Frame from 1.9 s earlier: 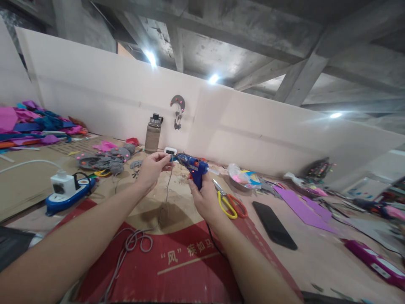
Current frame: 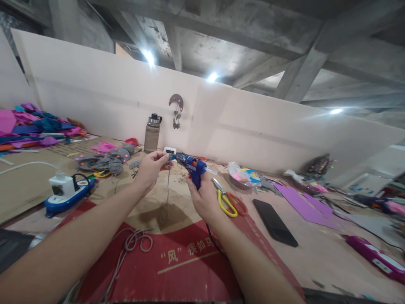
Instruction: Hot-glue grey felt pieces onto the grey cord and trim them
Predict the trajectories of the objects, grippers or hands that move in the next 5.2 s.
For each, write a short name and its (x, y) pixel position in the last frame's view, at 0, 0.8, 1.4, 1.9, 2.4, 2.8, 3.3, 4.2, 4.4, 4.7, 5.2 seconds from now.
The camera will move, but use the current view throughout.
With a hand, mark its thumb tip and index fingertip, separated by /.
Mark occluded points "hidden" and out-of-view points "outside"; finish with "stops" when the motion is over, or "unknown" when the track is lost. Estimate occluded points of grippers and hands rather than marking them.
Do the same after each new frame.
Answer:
blue hot glue gun: (194, 165) (202, 164) (192, 183) hidden hidden hidden hidden hidden hidden hidden hidden
grey cord with small blue felt piece: (172, 159) (172, 159) (178, 165) (184, 171) (186, 173) (185, 172) (186, 173) (188, 177) (187, 178) (186, 174) (185, 173)
left hand: (171, 154)/(170, 157) (172, 155)/(170, 158) (175, 166)/(179, 166) (182, 171)/(184, 165) (183, 170)/(184, 170) (184, 170)/(185, 171) (186, 172)/(185, 173) (190, 175)/(189, 174) (188, 177)/(189, 179) (186, 171)/(184, 174) (185, 169)/(184, 171)
right hand: (190, 179)/(190, 170) (196, 175)/(197, 168) (195, 173)/(197, 176) (187, 175)/(189, 175) (191, 174)/(190, 176) (189, 172)/(188, 176) (190, 172)/(188, 178) (191, 174)/(189, 175) (190, 177)/(188, 178) (189, 176)/(188, 172) (190, 176)/(187, 179)

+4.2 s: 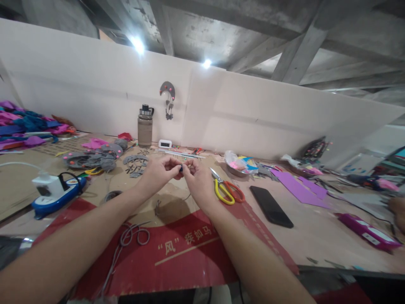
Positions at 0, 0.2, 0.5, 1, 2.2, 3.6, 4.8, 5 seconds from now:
blue hot glue gun: hidden hidden hidden hidden (193, 175) (184, 159) stops
grey cord with small blue felt piece: (181, 169) (180, 170) (179, 166) (178, 165) (161, 152) (163, 155) stops
left hand: (183, 167)/(183, 166) (181, 169)/(182, 171) (179, 163)/(178, 166) (178, 161)/(177, 162) (160, 149)/(159, 152) (163, 152)/(160, 158) stops
right hand: (184, 165)/(183, 166) (183, 169)/(182, 170) (182, 168)/(182, 164) (183, 168)/(180, 171) (194, 182)/(196, 181) (180, 172)/(180, 167) stops

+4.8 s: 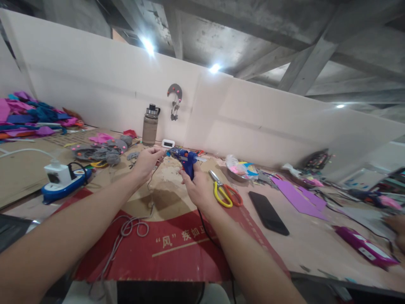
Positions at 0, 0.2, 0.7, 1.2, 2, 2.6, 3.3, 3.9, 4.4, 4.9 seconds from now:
blue hot glue gun: (186, 159) (186, 159) (187, 159) (186, 159) (192, 175) hidden hidden hidden hidden hidden
grey cord with small blue felt piece: (168, 154) (168, 154) (168, 154) (168, 154) (174, 156) (182, 160) (184, 163) (187, 166) stops
left hand: (168, 150)/(165, 155) (168, 150)/(165, 155) (168, 151)/(165, 155) (167, 150)/(165, 154) (172, 155)/(171, 155) (178, 159)/(179, 158) (182, 160)/(180, 163) (184, 163)/(184, 164) (186, 164)/(186, 165) (180, 155)/(184, 164)
right hand: (183, 170)/(183, 166) (183, 170)/(183, 166) (183, 171)/(183, 167) (183, 171)/(182, 166) (195, 176)/(198, 177) (183, 163)/(185, 165) (186, 162)/(185, 168) (188, 162)/(188, 164) (188, 165)/(188, 167) (188, 165)/(189, 169)

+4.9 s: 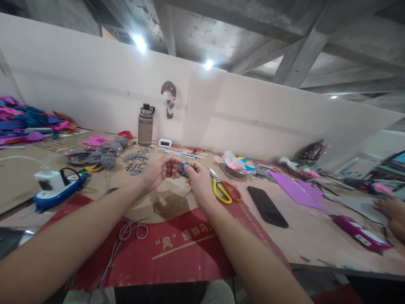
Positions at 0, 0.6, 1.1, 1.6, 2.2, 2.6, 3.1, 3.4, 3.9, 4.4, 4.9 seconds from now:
grey cord with small blue felt piece: (183, 168) (190, 164) (190, 163) (191, 163) (185, 166) (183, 168) (182, 168) (180, 166) (151, 147) (157, 147) (148, 134)
left hand: (176, 154)/(181, 163) (168, 153)/(166, 162) (173, 159)/(170, 161) (178, 166)/(171, 165) (183, 166)/(185, 163) (182, 167)/(183, 167) (181, 166)/(181, 166) (180, 165)/(179, 166) (150, 145)/(150, 148) (158, 146)/(156, 149) (148, 135)/(148, 137)
right hand: (185, 164)/(186, 168) (192, 162)/(192, 166) (191, 161)/(192, 166) (193, 161)/(192, 166) (188, 164)/(188, 168) (184, 167)/(185, 171) (184, 167)/(184, 171) (182, 168)/(181, 169) (185, 164)/(182, 169) (194, 171)/(198, 177) (193, 175)/(197, 173)

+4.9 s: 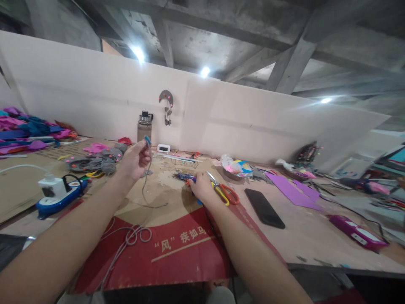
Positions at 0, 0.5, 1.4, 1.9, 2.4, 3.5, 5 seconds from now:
blue hot glue gun: (189, 178) (192, 179) (189, 183) (189, 180) (198, 160) (182, 164) (183, 165)
grey cord with small blue felt piece: (147, 141) (159, 148) (140, 143) (167, 163) (165, 161) stops
left hand: (148, 142)/(147, 144) (158, 148)/(158, 149) (140, 144)/(138, 144) (169, 161)/(167, 166) (166, 159)/(165, 163) stops
right hand: (191, 179)/(195, 177) (165, 185)/(161, 182) (189, 177)/(187, 183) (190, 186)/(194, 186) (193, 168)/(194, 159) (181, 175)/(181, 169) (180, 175)/(181, 169)

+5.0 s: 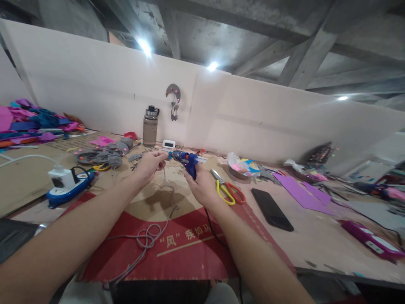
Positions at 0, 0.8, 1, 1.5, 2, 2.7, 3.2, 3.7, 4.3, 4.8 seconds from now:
blue hot glue gun: (189, 160) (190, 160) (190, 160) (190, 160) (200, 170) (207, 179) hidden hidden hidden hidden
grey cord with small blue felt piece: (170, 155) (170, 156) (170, 156) (168, 154) (171, 154) (179, 161) (180, 164) (181, 168) (182, 169) (184, 168)
left hand: (170, 154)/(169, 158) (171, 154)/(169, 159) (171, 154)/(169, 158) (169, 153)/(167, 156) (171, 153)/(171, 155) (180, 158)/(177, 160) (182, 162)/(179, 165) (182, 167)/(182, 169) (184, 167)/(184, 170) (186, 170)/(187, 169)
right hand: (186, 171)/(186, 165) (187, 170)/(187, 163) (187, 170)/(188, 164) (187, 171)/(187, 166) (200, 176)/(203, 177) (182, 165)/(183, 164) (185, 165)/(183, 165) (185, 166)/(184, 166) stops

